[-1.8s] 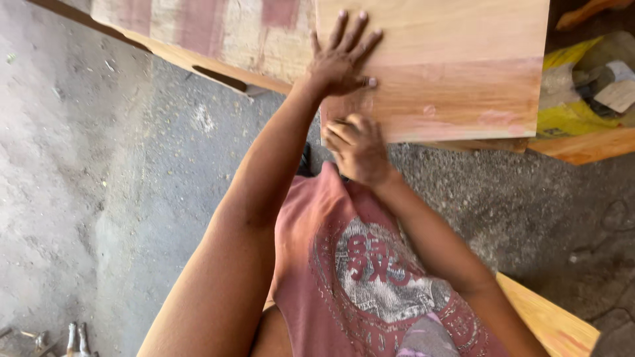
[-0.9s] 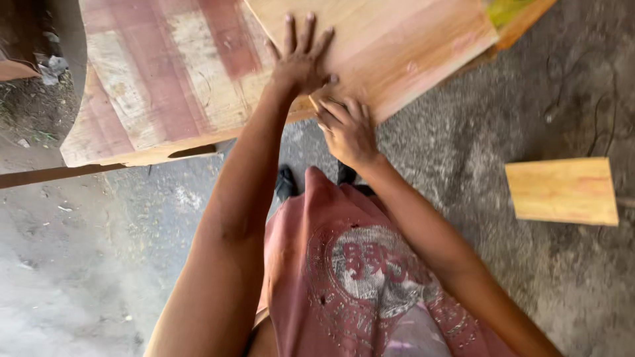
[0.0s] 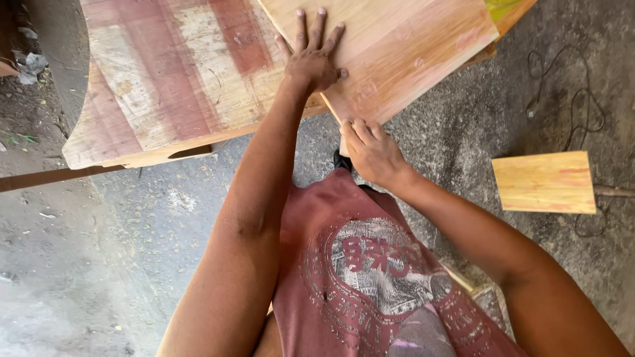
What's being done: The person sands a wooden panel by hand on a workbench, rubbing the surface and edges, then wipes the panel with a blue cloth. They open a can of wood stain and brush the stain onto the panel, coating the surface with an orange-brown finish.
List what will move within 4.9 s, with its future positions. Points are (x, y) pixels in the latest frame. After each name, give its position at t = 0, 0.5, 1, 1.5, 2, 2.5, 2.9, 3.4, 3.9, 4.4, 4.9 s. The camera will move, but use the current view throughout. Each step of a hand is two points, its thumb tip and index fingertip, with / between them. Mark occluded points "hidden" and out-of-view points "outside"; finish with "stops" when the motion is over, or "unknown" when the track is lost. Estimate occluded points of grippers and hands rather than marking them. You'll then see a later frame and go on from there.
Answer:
reddish sandpaper with cream backing: (344, 142) (385, 132) (403, 116) (421, 100) (439, 85) hidden hidden hidden (475, 47) (472, 50) (469, 53)
left hand: (348, 74)/(343, 19) (354, 75)/(346, 19) (350, 79)/(338, 22) (347, 80)/(335, 24) (347, 79)/(335, 20) (346, 81)/(335, 26) (337, 67)/(326, 30) stops
right hand: (341, 138)/(337, 115) (377, 137)/(374, 129) (381, 120)/(379, 118) (377, 129)/(376, 127) (421, 96)/(415, 96) (376, 101)/(373, 103) (410, 82)/(416, 72) (400, 82)/(395, 83) (462, 46)/(459, 42) (445, 60)/(445, 52) (449, 52)/(447, 49)

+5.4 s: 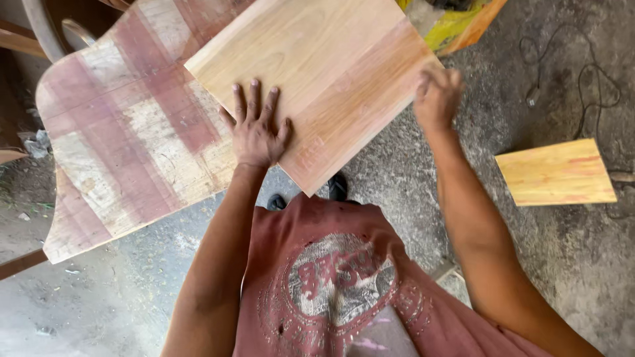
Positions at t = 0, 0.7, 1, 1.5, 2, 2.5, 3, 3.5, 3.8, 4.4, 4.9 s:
reddish sandpaper with cream backing: (423, 81) hidden hidden hidden (429, 81) (376, 128) hidden hidden hidden hidden hidden
right hand: (423, 80)/(423, 75) (418, 86)/(418, 78) (417, 91)/(418, 85) (397, 108)/(396, 105) (416, 100)/(415, 94) (391, 123)/(385, 121) (389, 105)/(384, 102) (382, 100)/(380, 98) (386, 87)/(382, 83) (404, 68)/(403, 65) (387, 54)/(411, 34)

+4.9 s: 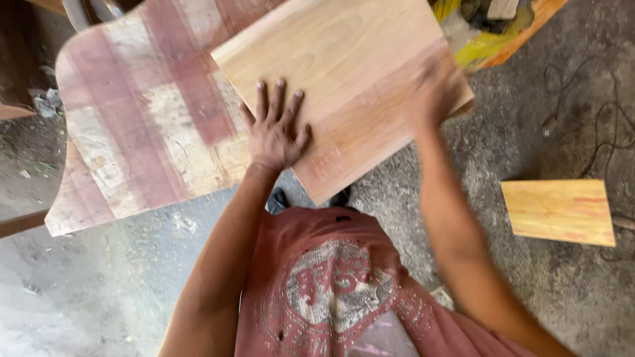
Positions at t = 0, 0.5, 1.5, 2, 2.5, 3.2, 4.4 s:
light wooden panel: (339, 81) (339, 81) (335, 71) (322, 69) (309, 86) (282, 103) (282, 103)
reddish sandpaper with cream backing: hidden hidden hidden (401, 98) outside (340, 144) (217, 156)
left hand: (307, 126)/(300, 91) (308, 122)/(302, 89) (302, 181)/(273, 180) (268, 174)/(271, 175) (326, 152)/(320, 154) (325, 166)/(298, 132) (227, 152)/(207, 140)
right hand: (417, 71)/(445, 55) (353, 112)/(352, 111) (323, 151)/(322, 145) (398, 110)/(387, 101) outside (340, 150)/(339, 138) (305, 122)/(282, 89)

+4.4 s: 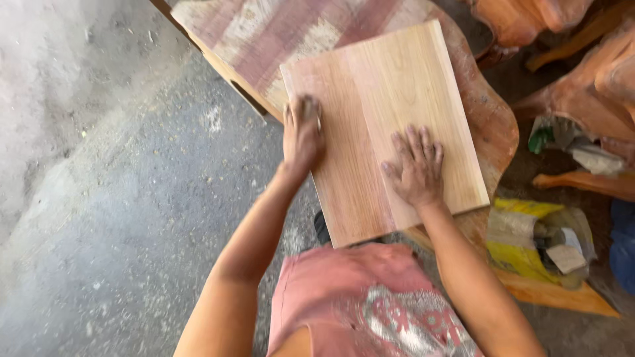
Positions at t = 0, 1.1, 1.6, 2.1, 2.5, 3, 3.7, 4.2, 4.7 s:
reddish sandpaper with cream backing: (310, 111) (301, 71) (336, 128) (312, 81) (318, 65) (339, 147) (342, 130) (339, 56) (356, 121)
left hand: (318, 117)/(318, 97) (321, 87)/(311, 61) (338, 114)/(330, 88) (329, 89)/(322, 63) (326, 86)/(323, 55) (341, 138)/(347, 108) (346, 109)/(350, 78) (348, 77)/(342, 48) (366, 106)/(364, 75)

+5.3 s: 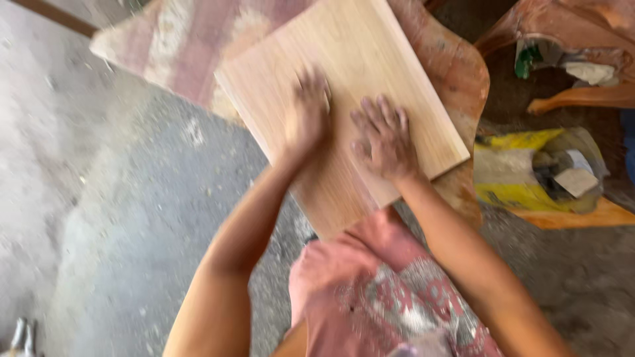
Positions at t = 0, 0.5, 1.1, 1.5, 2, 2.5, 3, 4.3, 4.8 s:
reddish sandpaper with cream backing: (317, 91) (313, 73) (416, 199) (572, 147) outside stops
dark gray folded sandpaper: hidden hidden outside outside outside (497, 233) (471, 225) (345, 207) (259, 95)
left hand: (320, 84)/(315, 51) (327, 85)/(338, 53) (391, 192)/(394, 184) (460, 184)/(446, 149) (404, 212)/(392, 191) (456, 194)/(457, 176) (408, 198)/(412, 183) (346, 209)/(344, 187) (272, 101)/(275, 64)
right hand: (348, 143)/(348, 107) (353, 134)/(361, 98) (411, 174)/(400, 136) (535, 146)/(530, 143) outside (463, 203)/(456, 195) (440, 173)/(443, 169) (374, 151)/(386, 105) (389, 151)/(396, 115)

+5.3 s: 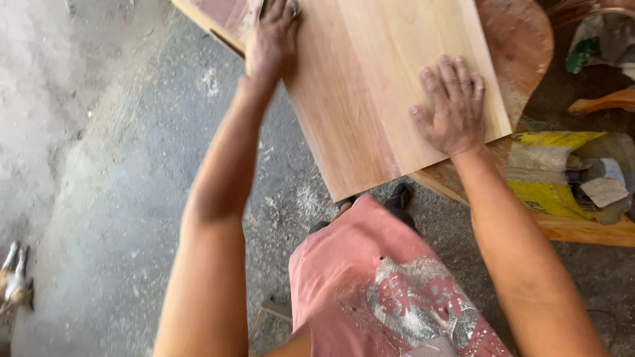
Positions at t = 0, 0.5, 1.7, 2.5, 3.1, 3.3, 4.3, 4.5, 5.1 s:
dark gray folded sandpaper: (280, 8) (267, 6) outside (380, 27) outside (428, 117) (417, 160) (425, 148) (439, 43)
left hand: (304, 36)/(302, 7) (298, 35)/outside (325, 53)/(321, 37) (365, 68)/(376, 32) (378, 25)/outside (406, 93)/(420, 74) (389, 154)/(391, 155) (396, 130)/(396, 131) (339, 1)/outside
right hand: (412, 107)/(425, 67) (409, 104)/(422, 65) (415, 103)/(425, 67) (447, 91)/(470, 66) (463, 83)/(480, 58) (467, 84)/(478, 60) (474, 104)/(444, 81) (413, 141)/(399, 133) (403, 51)/(395, 24)

